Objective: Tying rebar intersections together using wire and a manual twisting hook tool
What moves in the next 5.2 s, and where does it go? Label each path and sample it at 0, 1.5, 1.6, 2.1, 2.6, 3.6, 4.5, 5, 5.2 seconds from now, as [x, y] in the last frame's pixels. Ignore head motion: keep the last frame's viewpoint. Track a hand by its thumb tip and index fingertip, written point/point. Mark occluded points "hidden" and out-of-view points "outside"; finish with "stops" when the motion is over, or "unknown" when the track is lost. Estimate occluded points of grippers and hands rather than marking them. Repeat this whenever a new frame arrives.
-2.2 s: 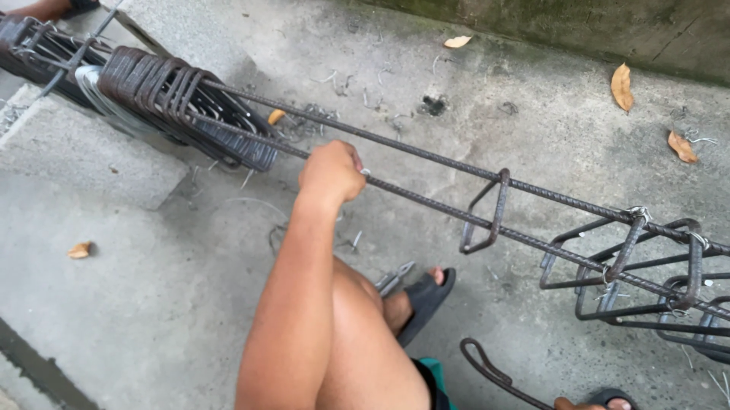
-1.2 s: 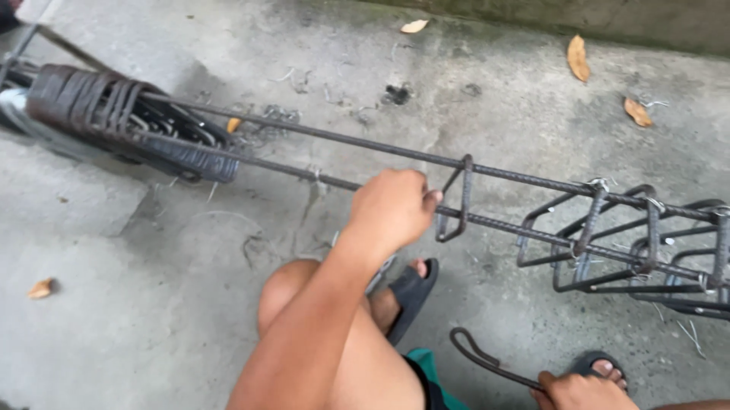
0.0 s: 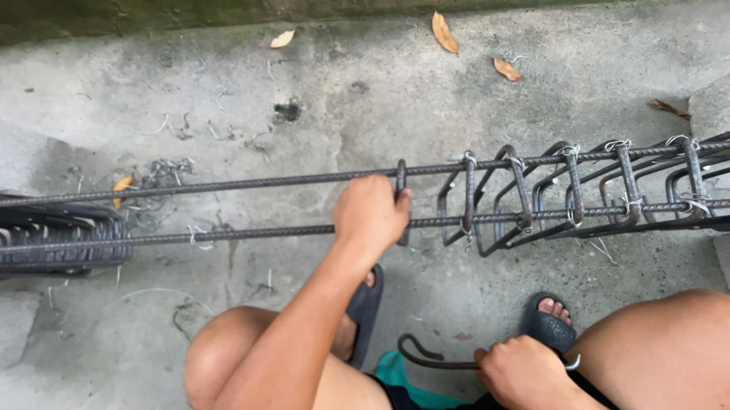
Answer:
rebar twisting hook tool: [470, 364] [478, 369] [479, 367] [482, 325] [477, 303] [448, 268] [554, 266] [536, 199] [539, 200]
rectangular steel stirrup: [403, 202] [413, 206] [412, 208] [419, 202] stops
left hand: [403, 196]/[380, 207] [399, 248]/[425, 160] [400, 247]/[420, 159] [418, 249]/[412, 150] [414, 246]/[410, 154] [417, 243]/[411, 147] [416, 245]/[414, 147] [416, 247]/[416, 157] [416, 246]/[416, 155]
right hand: [490, 371]/[500, 370] [494, 374]/[505, 374] [487, 376]/[505, 373] [496, 340]/[518, 344] [491, 333]/[496, 342] [450, 288]/[443, 300] [579, 336]/[575, 319] [552, 252]/[554, 219] [551, 239]/[561, 217]

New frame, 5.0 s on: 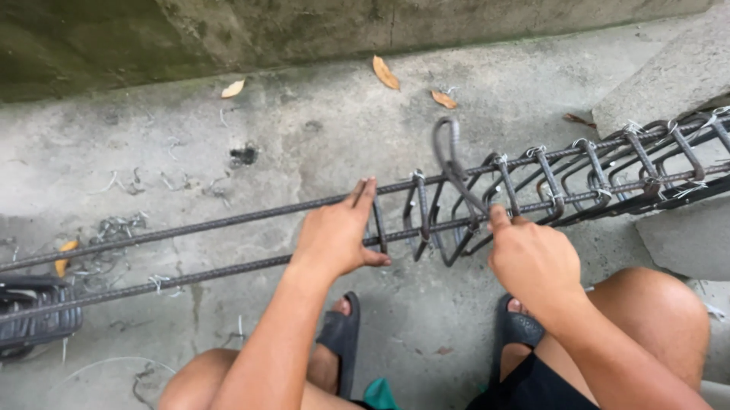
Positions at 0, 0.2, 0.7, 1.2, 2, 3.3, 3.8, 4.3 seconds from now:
rebar twisting hook tool: [477, 203] [479, 203] [489, 183] [458, 204] [601, 252] [510, 233] [529, 244] [513, 241]
piece of silver tie wire: hidden hidden hidden hidden [344, 264] [456, 269] [479, 284] [374, 233]
left hand: [381, 261]/[368, 179] [381, 261]/[368, 178] [382, 260]/[370, 173] [382, 255]/[372, 177] [349, 200]/[367, 183] [440, 307]/[449, 300] [463, 311]/[437, 317] [354, 244]/[351, 225]
right hand: [498, 246]/[494, 218] [495, 235]/[500, 215] [502, 217]/[506, 214] [476, 233]/[475, 240] [559, 253]/[560, 276] [490, 258]/[464, 277] [510, 272]/[498, 308] [489, 263]/[471, 283]

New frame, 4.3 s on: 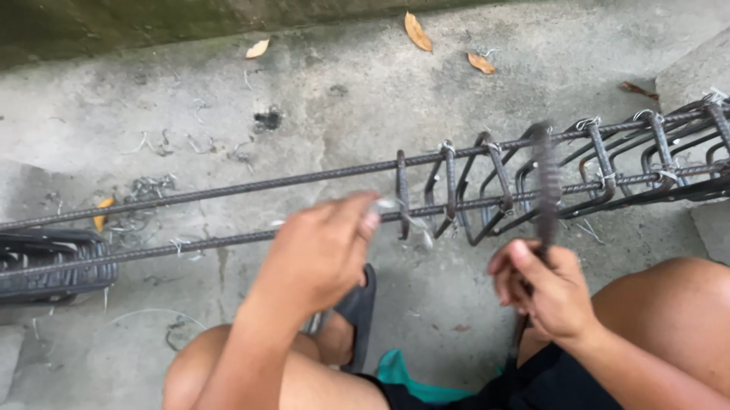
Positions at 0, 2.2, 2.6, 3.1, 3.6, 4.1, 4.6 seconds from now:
rebar twisting hook tool: [546, 228] [551, 355] [533, 329] [481, 318] [475, 305] [534, 258] hidden
piece of silver tie wire: [394, 210] [376, 204] [376, 204] [376, 209] [403, 217] [404, 221] hidden
left hand: [371, 221]/[369, 199] [360, 220]/[360, 209] [362, 221]/[360, 215] [364, 223]/[359, 219] [413, 254]/[398, 238] [427, 274]/[402, 235] [431, 270]/[403, 231]
right hand: [517, 249]/[495, 270] outside/[581, 402] [563, 381]/[541, 374] [514, 352]/[497, 364] [508, 341]/[495, 356] [557, 288]/[550, 265] [299, 257]/[311, 241]

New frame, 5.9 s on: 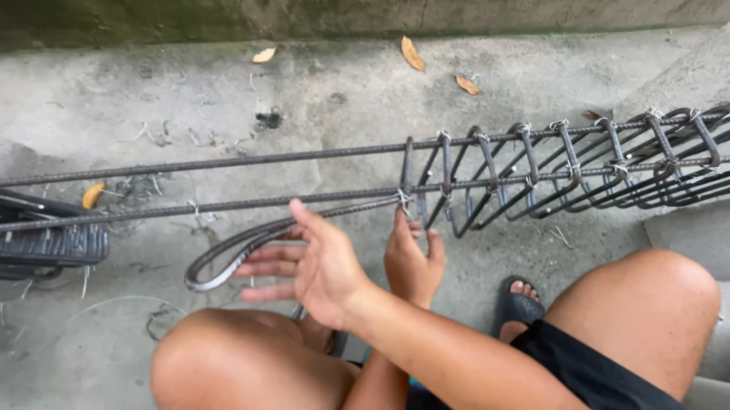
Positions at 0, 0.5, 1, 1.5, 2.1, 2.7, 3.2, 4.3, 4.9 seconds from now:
rebar twisting hook tool: [291, 225] [304, 227] [532, 245] [528, 320] [440, 324] [440, 333] [444, 325] [427, 329] [423, 335]
left hand: [431, 236]/[403, 207] [417, 227]/[409, 218] [404, 223]/[393, 211] [410, 230]/[402, 223] [414, 245]/[403, 235] [405, 240]/[397, 232] [402, 241]/[397, 237] [409, 242]/[400, 245] [409, 252]/[401, 247]
right hand: [301, 202]/[273, 233] [294, 233]/[292, 250] [572, 270]/[517, 254] [535, 380]/[516, 343] [436, 331]/[433, 356] [437, 316]/[433, 352] [441, 344]/[428, 326] [423, 322]/[429, 354] [412, 337]/[430, 353]

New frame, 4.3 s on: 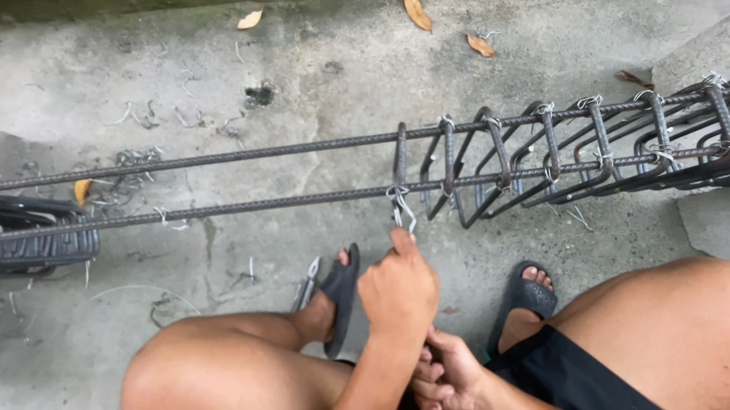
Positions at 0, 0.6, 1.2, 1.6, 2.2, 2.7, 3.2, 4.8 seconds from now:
rebar twisting hook tool: [431, 330] [427, 336] [494, 257] [525, 244] [523, 266] [563, 205] [573, 195] [480, 84]
left hand: [410, 244]/[400, 247] [410, 254]/[401, 248] [402, 257]/[399, 241] [395, 254]/[392, 244] [396, 251]/[387, 233] [373, 237]/[368, 242] [369, 230]/[370, 229] [385, 241]/[386, 241]
right hand: [427, 322]/[433, 357] [415, 338]/[434, 356] [496, 283]/[514, 307] [537, 271]/[558, 266] [530, 276]/[538, 304] [568, 223]/[601, 239] [588, 192]/[583, 230] outside

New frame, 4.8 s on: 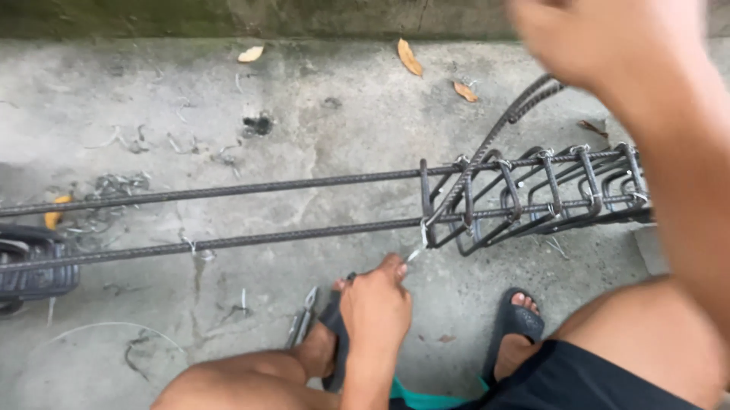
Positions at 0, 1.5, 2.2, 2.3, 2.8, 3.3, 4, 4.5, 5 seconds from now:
rebar twisting hook tool: [496, 131] [454, 104] [335, 276] [338, 299] [345, 311] [339, 293] [383, 272] [401, 283] [408, 284]
piece of silver tie wire: [423, 237] [426, 252] [430, 232] stops
left hand: [396, 272]/[396, 272] [395, 268]/[393, 268] [406, 301]/[405, 290] [403, 327]/[399, 316] [385, 399]/[369, 382] [400, 248]/[395, 269] [371, 230]/[378, 238] [426, 206]/[411, 176] [432, 188]/[427, 190]
right hand: outside/[591, 2] outside [216, 292]/[215, 277] [237, 345]/[237, 336] [252, 382]/[248, 340] [337, 354]/[344, 329] [357, 310]/[362, 304] [377, 326]/[371, 318] [385, 327]/[379, 327]

